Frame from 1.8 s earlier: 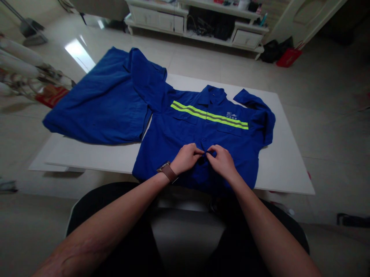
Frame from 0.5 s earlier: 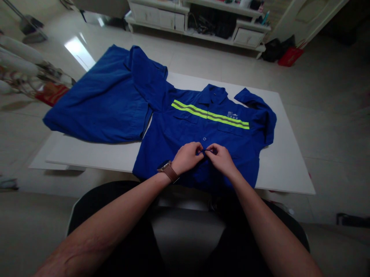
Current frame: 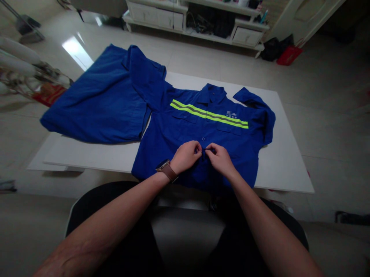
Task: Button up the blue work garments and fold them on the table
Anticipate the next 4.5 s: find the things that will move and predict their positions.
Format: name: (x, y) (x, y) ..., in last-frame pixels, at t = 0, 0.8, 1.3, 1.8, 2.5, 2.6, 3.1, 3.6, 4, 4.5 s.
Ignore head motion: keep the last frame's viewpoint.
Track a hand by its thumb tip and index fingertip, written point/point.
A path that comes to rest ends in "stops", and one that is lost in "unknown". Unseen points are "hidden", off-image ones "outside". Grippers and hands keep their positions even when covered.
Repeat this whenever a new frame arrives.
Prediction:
left hand: (199, 152)/(201, 152) (190, 168)/(192, 154) (195, 170)/(195, 165) (206, 155)/(203, 150) (205, 149)/(208, 147) (205, 148)/(207, 147) (203, 147)/(206, 146) (203, 148)/(206, 150) stops
right hand: (206, 150)/(204, 152) (212, 160)/(210, 155) (211, 157)/(207, 156) (215, 150)/(212, 148) (212, 148)/(209, 149) (211, 148)/(209, 148) (209, 151)/(209, 150) (210, 149)/(208, 149) (208, 151)/(207, 149) (207, 150)/(208, 151)

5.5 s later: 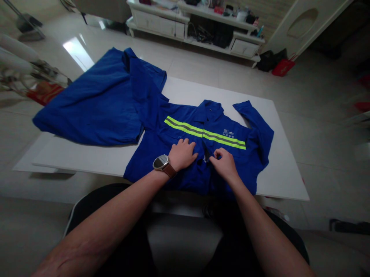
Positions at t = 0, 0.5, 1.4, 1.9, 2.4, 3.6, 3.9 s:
blue work shirt with reflective stripes: (202, 146) (202, 148) (204, 154) (207, 156) stops
left hand: (197, 155)/(195, 149) (184, 189)/(197, 155) (199, 170)/(197, 166) (207, 157)/(201, 155) (202, 154)/(203, 155) stops
right hand: (213, 157)/(216, 160) (218, 160)/(208, 155) stops

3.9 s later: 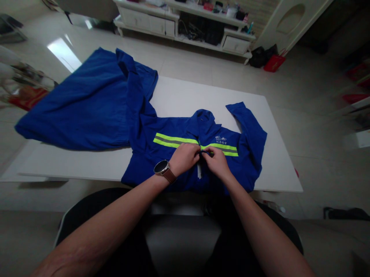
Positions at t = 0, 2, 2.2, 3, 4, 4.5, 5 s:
blue work shirt with reflective stripes: (199, 156) (192, 137) (193, 136) (197, 145) stops
left hand: (198, 154)/(198, 157) (185, 171)/(188, 149) (185, 170)/(187, 147) (104, 271)/(100, 232) (114, 263)/(110, 233) unknown
right hand: (203, 153)/(202, 154) (205, 119)/(208, 109) (218, 148)/(219, 138) (247, 265)/(260, 246) (251, 264)/(261, 245) unknown

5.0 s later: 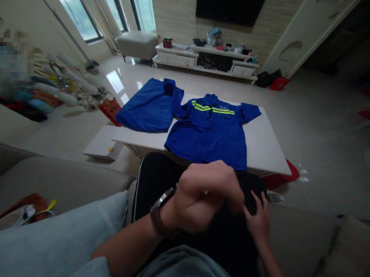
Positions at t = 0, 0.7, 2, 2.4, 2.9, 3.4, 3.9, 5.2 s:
left hand: (230, 202)/(224, 215) (205, 179)/(210, 175) unknown

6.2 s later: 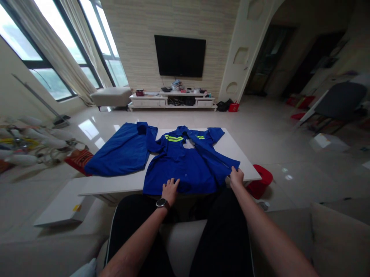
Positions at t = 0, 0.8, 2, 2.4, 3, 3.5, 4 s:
left hand: (174, 193)/(179, 181) (133, 196)/(128, 194) (134, 200)/(140, 207) (130, 203)/(135, 212) (129, 204)/(135, 209) (127, 206)/(134, 201) (124, 202)/(131, 194)
right hand: (233, 167)/(231, 169) (229, 176)/(228, 178) (228, 179)/(227, 180) stops

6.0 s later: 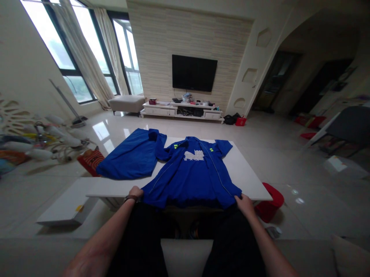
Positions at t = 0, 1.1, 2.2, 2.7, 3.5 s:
blue work shirt with reflective stripes: (193, 172) (192, 162) (191, 162) (191, 159) (191, 158)
left hand: (145, 189)/(143, 185) (181, 173)/(178, 165) (185, 196)/(188, 189) (190, 175)/(193, 173) (191, 175)/(189, 173)
right hand: (236, 195)/(235, 195) (200, 181)/(201, 171) (195, 190)/(193, 189) (195, 164)/(194, 166) (194, 168)/(195, 168)

